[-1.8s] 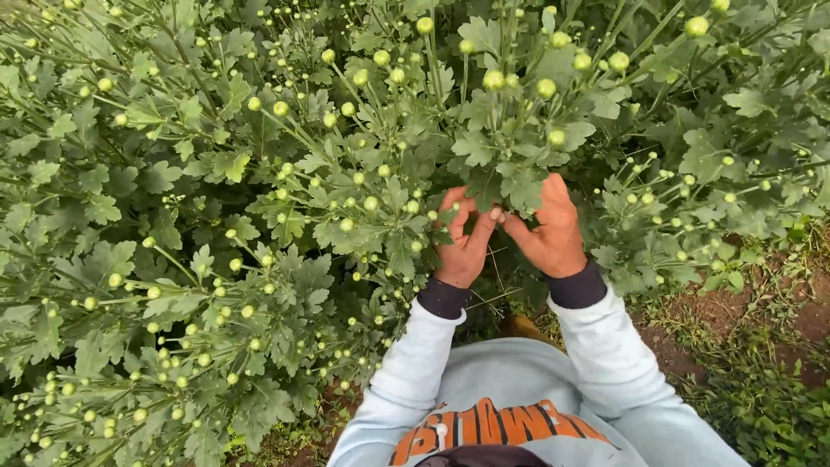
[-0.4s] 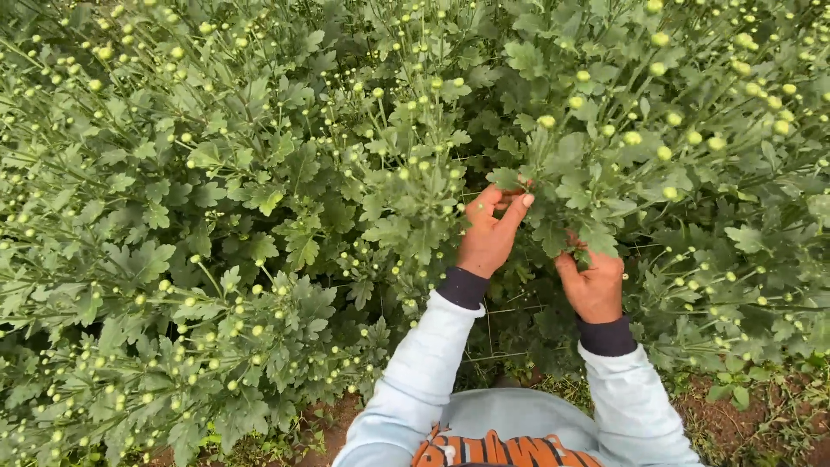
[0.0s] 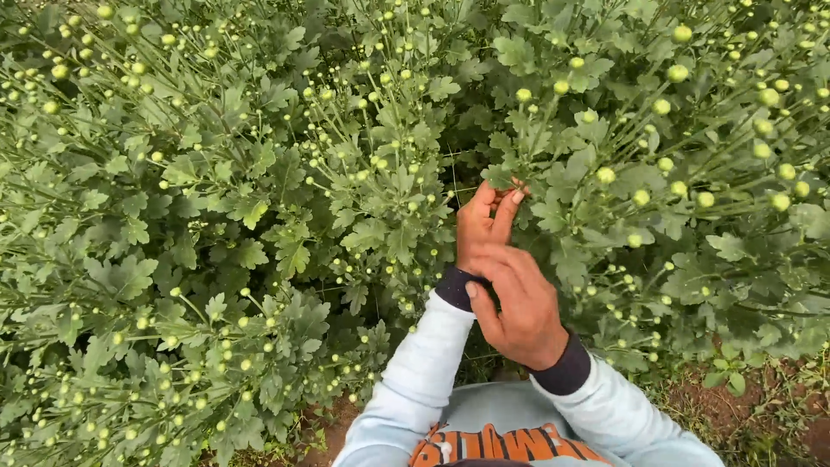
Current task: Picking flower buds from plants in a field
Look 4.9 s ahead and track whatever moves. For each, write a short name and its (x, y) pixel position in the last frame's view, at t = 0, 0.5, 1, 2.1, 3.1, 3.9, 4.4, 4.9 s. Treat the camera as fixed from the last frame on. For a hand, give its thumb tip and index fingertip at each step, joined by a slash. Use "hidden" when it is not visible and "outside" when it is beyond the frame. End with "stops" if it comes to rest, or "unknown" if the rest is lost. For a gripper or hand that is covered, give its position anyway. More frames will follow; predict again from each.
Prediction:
tall leafy stalk with large buds: (622, 175) (613, 129) (637, 126) (635, 138) (506, 152) (488, 151) (476, 169) (490, 173)
left hand: (520, 191)/(521, 186) (482, 205)/(481, 208) (483, 213)/(482, 203) (519, 215)/(510, 213) (447, 187)/(435, 180) (469, 212)/(463, 201) (460, 229)/(451, 215) (479, 233)/(468, 216)
right hand: (468, 277)/(468, 259) (502, 214)/(504, 187) (523, 223)/(529, 231) (525, 212)/(534, 238) (546, 248)/(536, 245) (532, 197)/(514, 190) (519, 193)/(507, 189) (507, 215)/(505, 218)

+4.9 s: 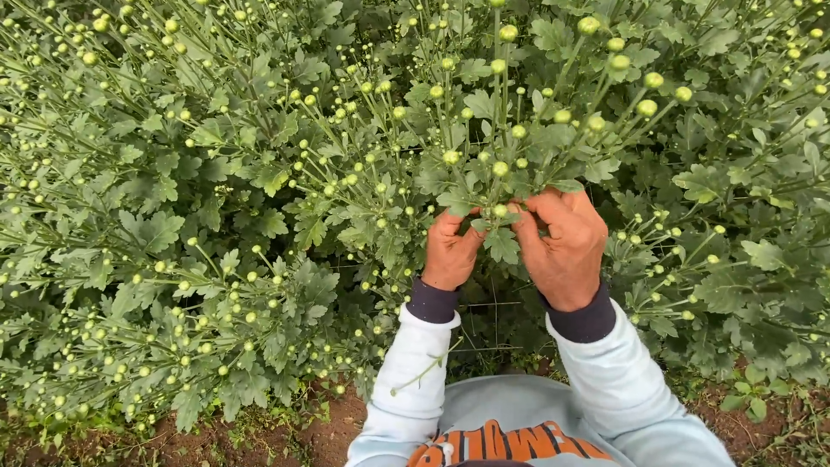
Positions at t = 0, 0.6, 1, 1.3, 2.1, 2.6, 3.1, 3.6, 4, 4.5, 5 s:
tall leafy stalk with large buds: (512, 162) (471, 152) (489, 155) (503, 160) (554, 157) (510, 155) (524, 199) (536, 167) (674, 127) (675, 116) hidden
left hand: (495, 223)/(486, 204) (447, 210)/(441, 202) (462, 208)/(455, 197) (460, 215)/(465, 203) (498, 231)/(494, 203) (454, 222)/(460, 199) (388, 225)/(388, 195) (406, 214)/(389, 180) (381, 219)/(361, 185) (411, 225)/(413, 212) (430, 220)/(437, 227)
right hand: (523, 205)/(522, 208) (554, 211)/(554, 221) (548, 183)/(546, 184) (523, 173)/(526, 164) (636, 153)/(643, 132) (474, 313)/(463, 319) (432, 305)/(422, 302) (448, 247)/(455, 203) (533, 201)/(575, 166) (514, 161)/(535, 136) (457, 97)/(465, 78)

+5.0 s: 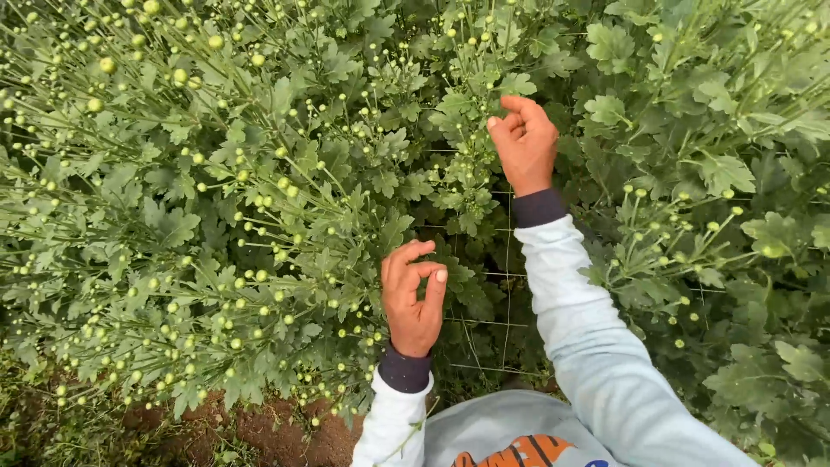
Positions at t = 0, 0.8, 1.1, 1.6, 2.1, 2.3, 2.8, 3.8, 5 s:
slender leafy stalk with small buds: (477, 91) (515, 120) (517, 121) (573, 117) (544, 163) (536, 169) (521, 183) (543, 181) (585, 232)
left hand: (438, 267)/(445, 272) (445, 249)/(450, 255) (450, 247)/(457, 252) (576, 275)/(581, 249) (529, 217)/(525, 205) (516, 222)/(519, 218) (511, 238)/(509, 233) (525, 247)/(524, 239) (518, 211)/(521, 215)
right hand: (492, 121)/(502, 101) (528, 166)/(520, 159) (530, 159)/(527, 157) (572, 161)/(570, 160) (520, 206)/(521, 200) (518, 208)/(520, 206) (513, 223)/(500, 218) (525, 196)/(523, 176) (585, 212)/(567, 225)

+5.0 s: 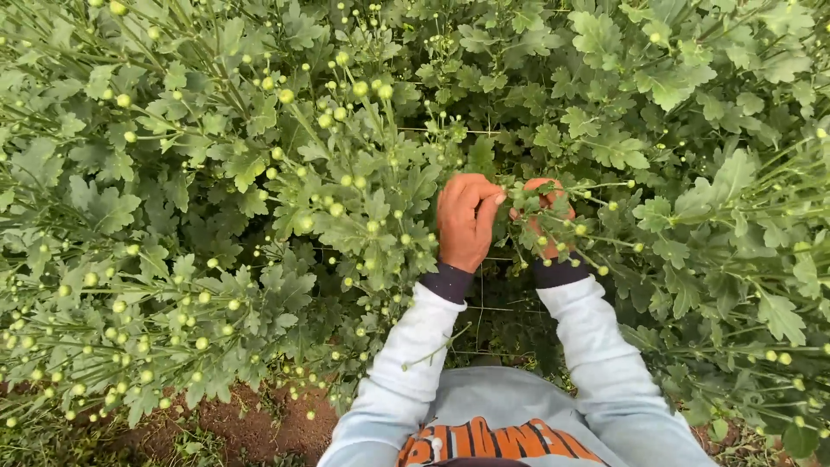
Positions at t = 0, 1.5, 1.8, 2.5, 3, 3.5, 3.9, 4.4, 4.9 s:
slender leafy stalk with small buds: (564, 214) (536, 191) (524, 66) hidden hidden hidden hidden hidden hidden
short leafy stalk with small buds: hidden hidden hidden (377, 390) (377, 390) (383, 390) (526, 338) (488, 385) (467, 359)
left hand: (499, 192)/(501, 197) (471, 215)/(465, 229) (449, 242)/(439, 263) (514, 378)/(516, 342) (502, 429)/(508, 420) (411, 418)/(411, 405) (427, 392)/(426, 360) (469, 380)/(456, 339) (438, 381)/(436, 347)
right hand: (563, 193)/(546, 207) (550, 174)/(539, 183) (516, 188)/(538, 161) (456, 297)/(438, 266) (479, 344)/(464, 326) (424, 370)/(423, 362) (536, 338)/(539, 343) (497, 395)/(503, 368) (467, 363)/(473, 365)

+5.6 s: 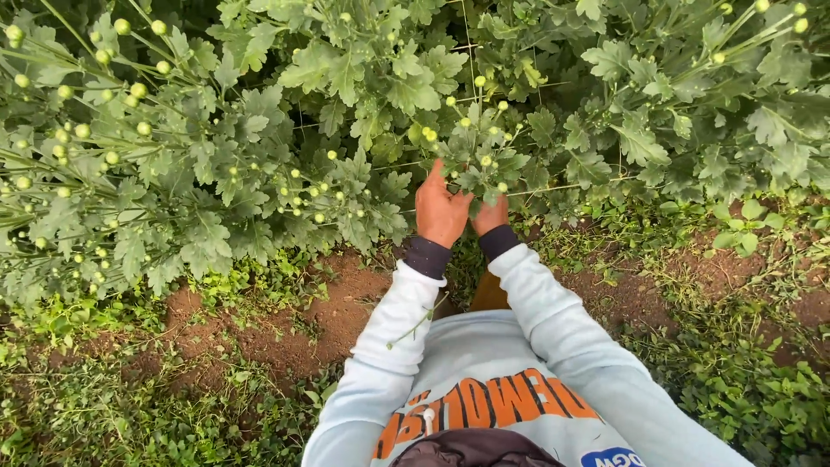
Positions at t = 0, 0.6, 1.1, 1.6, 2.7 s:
short leafy stalk with small buds: (482, 145) (440, 150) (450, 179) (450, 198) (471, 211)
left hand: (468, 194)/(440, 161) (439, 190)/(428, 169) (433, 210)/(438, 191) (434, 222)/(424, 188) (457, 223)/(452, 218)
right hand: (468, 207)/(476, 205) (480, 228)/(461, 195) (488, 205)/(495, 191) (500, 239)/(502, 246) (501, 273)/(491, 282)

